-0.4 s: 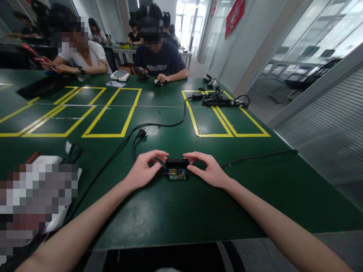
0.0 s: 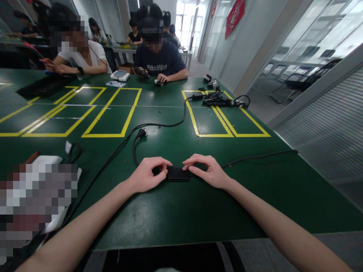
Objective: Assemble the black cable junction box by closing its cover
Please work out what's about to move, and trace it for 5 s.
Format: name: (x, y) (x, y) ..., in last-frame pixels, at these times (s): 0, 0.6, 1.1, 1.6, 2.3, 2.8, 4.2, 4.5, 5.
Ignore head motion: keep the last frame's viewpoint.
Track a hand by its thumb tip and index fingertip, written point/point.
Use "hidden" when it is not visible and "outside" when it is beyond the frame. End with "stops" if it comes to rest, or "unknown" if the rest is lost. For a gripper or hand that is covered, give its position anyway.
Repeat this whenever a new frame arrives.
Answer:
black junction box cover: (178, 173) (178, 171) (180, 176) (177, 175) (179, 176) (182, 173) (253, 134) stops
black junction box base: (178, 179) (179, 175) (180, 180) (177, 180) (180, 180) (181, 177) (252, 137) (251, 136) (248, 136)
left hand: (166, 170)/(171, 168) (174, 177)/(175, 167) (178, 183)/(174, 178) (180, 186)/(175, 173) (171, 178)/(176, 169) (176, 176)/(181, 161) (175, 177)/(179, 173) stops
right hand: (188, 168)/(181, 166) (182, 176)/(176, 167) (180, 183)/(179, 175) (183, 180)/(177, 171) (181, 183)/(176, 171) (182, 177)/(183, 175) (246, 135)/(250, 132) unknown

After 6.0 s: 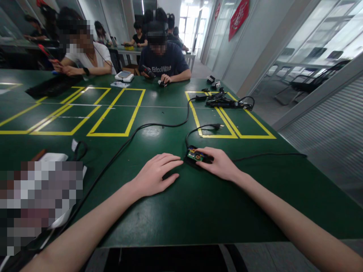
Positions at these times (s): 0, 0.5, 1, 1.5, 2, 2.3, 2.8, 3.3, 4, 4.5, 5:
black junction box cover: (196, 151) (183, 160) (183, 159) (180, 159) (178, 157) (178, 157) (178, 157) (178, 157) (178, 157) (179, 157) (180, 160)
black junction box base: (192, 162) (186, 188) (186, 188) (186, 188) (186, 188) (186, 188) (182, 182) (180, 174) stops
circuit board with black power cable: (195, 156) (185, 173) (185, 175) (181, 172) (179, 167) (183, 173) (181, 177) (179, 171) stops
left hand: (178, 175)/(184, 165) (178, 189)/(184, 164) (176, 177)/(178, 167) (169, 173)/(174, 167) (168, 168)/(172, 162) (168, 174)/(168, 175) (164, 176)/(163, 179) (164, 171)/(164, 173) (167, 161)/(170, 157) stops
right hand: (197, 162)/(193, 153) (189, 179)/(181, 167) (189, 184)/(182, 166) (187, 176)/(180, 165) (195, 167)/(194, 167) (198, 170)/(196, 172) (194, 174)/(192, 176) (194, 169)/(189, 169) (192, 161)/(186, 157) stops

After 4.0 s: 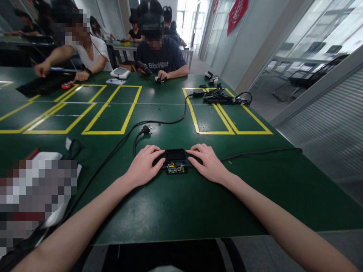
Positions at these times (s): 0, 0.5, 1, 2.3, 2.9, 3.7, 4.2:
black junction box cover: (175, 154) (176, 155) (177, 157) (177, 162) (178, 165) (178, 167) (180, 170)
left hand: (164, 158)/(167, 154) (165, 159)/(166, 153) (166, 160)/(168, 152) (160, 155)/(169, 160) (169, 175)/(172, 168) (176, 173)/(173, 168) (177, 175)/(175, 167)
right hand: (189, 157)/(184, 154) (188, 159)/(184, 156) (188, 157)/(184, 155) (194, 162)/(182, 161) (186, 174)/(186, 168) (182, 173)/(181, 167) (181, 180)/(179, 168)

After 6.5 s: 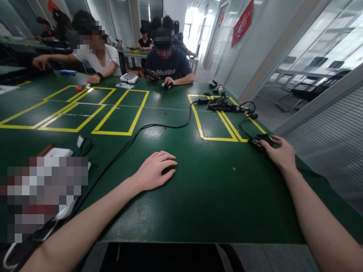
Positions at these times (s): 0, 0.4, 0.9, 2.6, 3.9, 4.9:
black junction box cover: (264, 139) (268, 141) (263, 141) (244, 139) (180, 156) (176, 154)
black junction box base: (260, 147) (262, 144) (258, 144) (235, 143) (177, 189) (175, 177)
circuit board with black power cable: (260, 143) (266, 142) (261, 142) (242, 141) (178, 170) (176, 166)
left hand: (175, 170)/(178, 167) (174, 171)/(177, 169) (175, 171)/(177, 169) (174, 172)/(177, 170) (175, 175)/(179, 162) (168, 165)/(172, 161)

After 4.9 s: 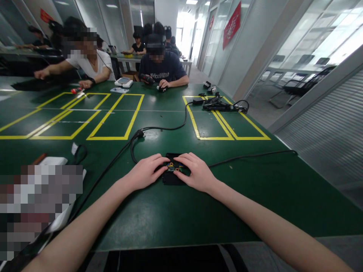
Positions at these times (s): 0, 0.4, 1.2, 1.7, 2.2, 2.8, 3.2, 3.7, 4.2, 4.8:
circuit board with black power cable: (174, 168) (175, 168) (175, 168) (174, 177) (175, 171) stops
left hand: (166, 167)/(170, 164) (167, 167)/(168, 164) (161, 169)/(161, 171) (160, 179)/(159, 179) (162, 173)/(163, 173) (165, 171)/(161, 177) (166, 170)/(162, 178) (164, 159)/(163, 162) (165, 160)/(166, 160) (165, 162)/(165, 163)
right hand: (176, 171)/(172, 161) (184, 168)/(176, 162) (186, 167)/(187, 168) (185, 173)/(186, 176) (186, 168)/(185, 169) (185, 178)/(188, 175) (185, 177)/(189, 176) (185, 159)/(185, 160) (185, 158)/(185, 160) (186, 162)/(187, 163)

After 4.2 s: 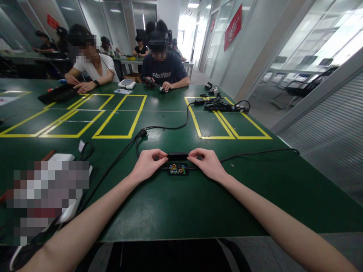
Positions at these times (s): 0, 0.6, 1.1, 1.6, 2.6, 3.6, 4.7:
black junction box cover: (178, 157) (178, 160) (178, 161) (179, 168) (182, 169) (181, 166) (185, 168)
left hand: (167, 158)/(168, 158) (167, 160)/(167, 161) (164, 162)/(166, 163) (170, 167)/(166, 167) (173, 172)/(178, 167) (179, 172)/(179, 164) (183, 172)/(182, 164)
right hand: (187, 157)/(187, 158) (187, 160)/(189, 161) (188, 162)/(188, 162) (190, 167)/(190, 167) (181, 174)/(185, 170) (181, 172)/(179, 165) (185, 175)/(191, 169)

